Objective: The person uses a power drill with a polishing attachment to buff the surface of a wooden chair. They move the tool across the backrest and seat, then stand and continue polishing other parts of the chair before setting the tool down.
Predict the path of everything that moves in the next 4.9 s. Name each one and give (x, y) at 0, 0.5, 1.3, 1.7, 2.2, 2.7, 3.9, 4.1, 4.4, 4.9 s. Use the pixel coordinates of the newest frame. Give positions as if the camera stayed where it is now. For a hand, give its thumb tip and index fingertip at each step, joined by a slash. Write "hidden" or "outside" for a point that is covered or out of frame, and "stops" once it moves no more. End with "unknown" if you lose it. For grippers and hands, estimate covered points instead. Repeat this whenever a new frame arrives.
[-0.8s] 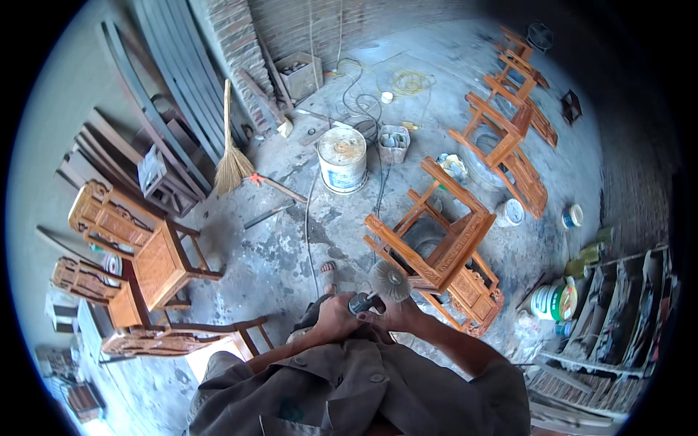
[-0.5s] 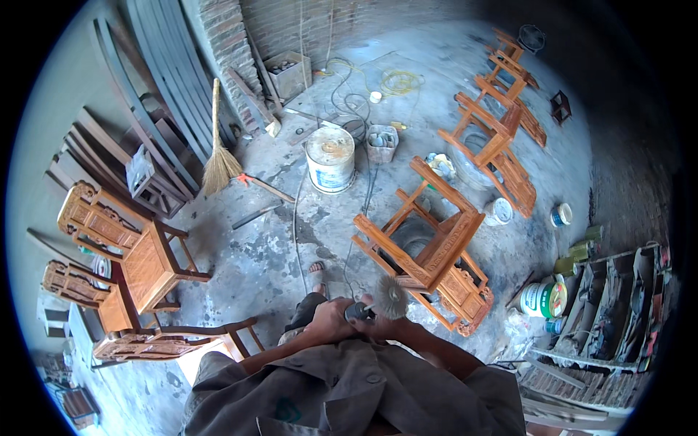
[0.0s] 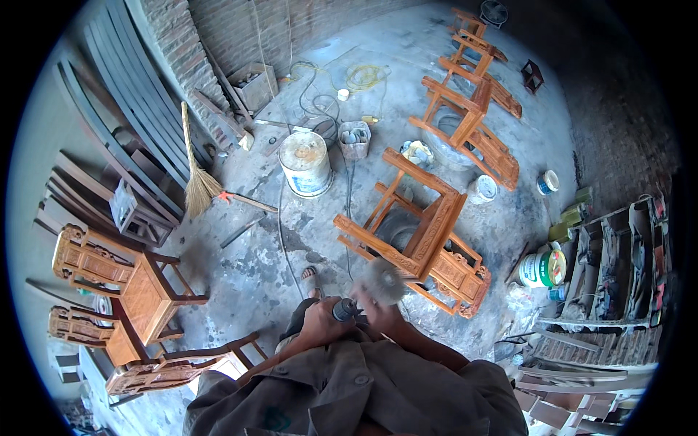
red corded power drill: (344, 311) (349, 312) (284, 237) (262, 211) (275, 215) (307, 193) (278, 177) (276, 170) (265, 189) (267, 182)
round polishing brush attachment: (383, 281) (378, 276) (286, 218) (280, 186) (282, 221) (277, 230) hidden hidden (253, 188) (248, 175)
left hand: (353, 323)/(345, 312) (357, 320)/(354, 304) (284, 215)/(284, 219) (266, 183)/(270, 191) (277, 218)/(279, 226) (275, 233)/(278, 238) (276, 190)/(282, 195) (273, 189)/(279, 194) (244, 191)/(246, 194) (240, 173)/(242, 176)
right hand: (355, 299)/(349, 292) (366, 290)/(371, 296) (319, 277)/(322, 260) (304, 249)/(308, 234) (279, 186)/(278, 193) (315, 201)/(313, 201) (275, 187)/(274, 189) (271, 175)/(275, 176) (305, 179)/(302, 182) (338, 285)/(336, 289)

